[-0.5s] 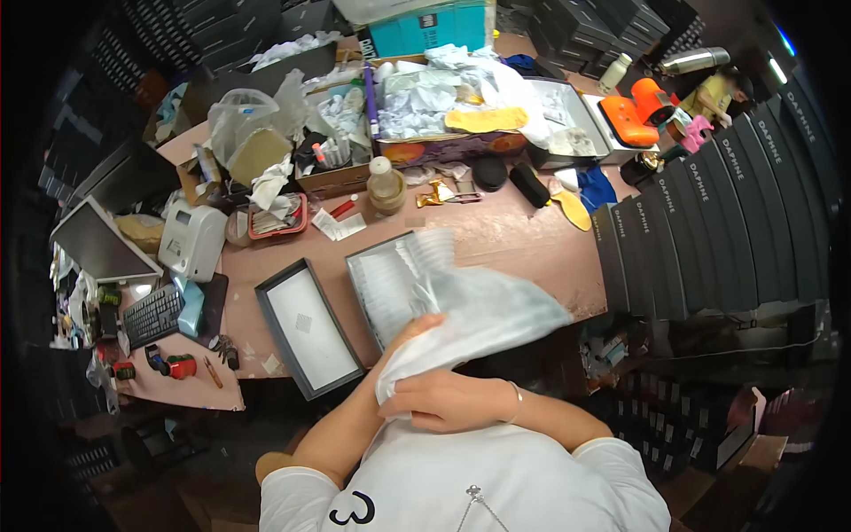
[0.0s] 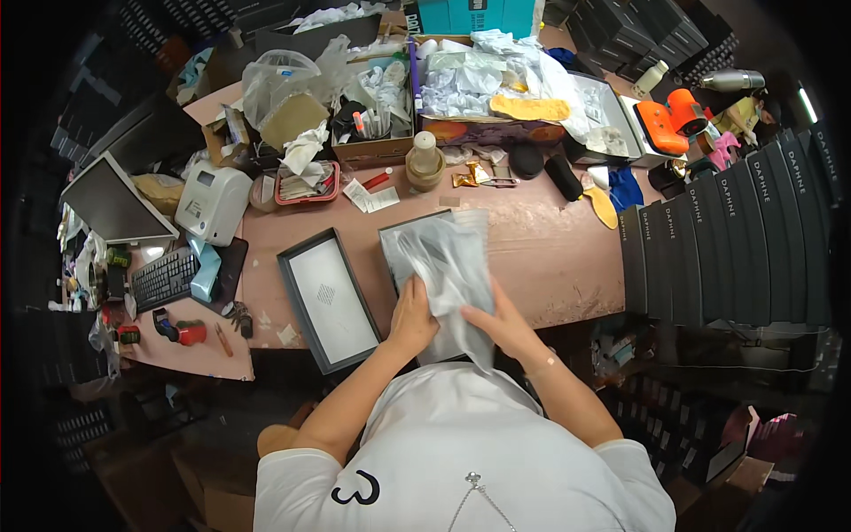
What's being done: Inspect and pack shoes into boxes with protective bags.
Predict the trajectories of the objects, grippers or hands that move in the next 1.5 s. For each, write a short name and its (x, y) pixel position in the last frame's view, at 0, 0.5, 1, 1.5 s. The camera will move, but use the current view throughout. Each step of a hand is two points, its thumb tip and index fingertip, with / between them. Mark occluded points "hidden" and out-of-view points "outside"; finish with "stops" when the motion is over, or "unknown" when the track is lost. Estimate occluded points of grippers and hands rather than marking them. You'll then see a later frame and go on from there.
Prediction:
shoe in white protective bag: (449, 282) (430, 281) (415, 283) hidden
white foam packing sheet: (471, 233) (471, 233) (480, 268) (403, 288)
left hand: (439, 312)/(432, 277) (470, 297)/(441, 275) (447, 301)/(438, 285) (371, 315)/(358, 311)
right hand: (464, 314)/(474, 275) (494, 300)/(494, 297) (517, 315)/(514, 315) (412, 328)/(400, 283)

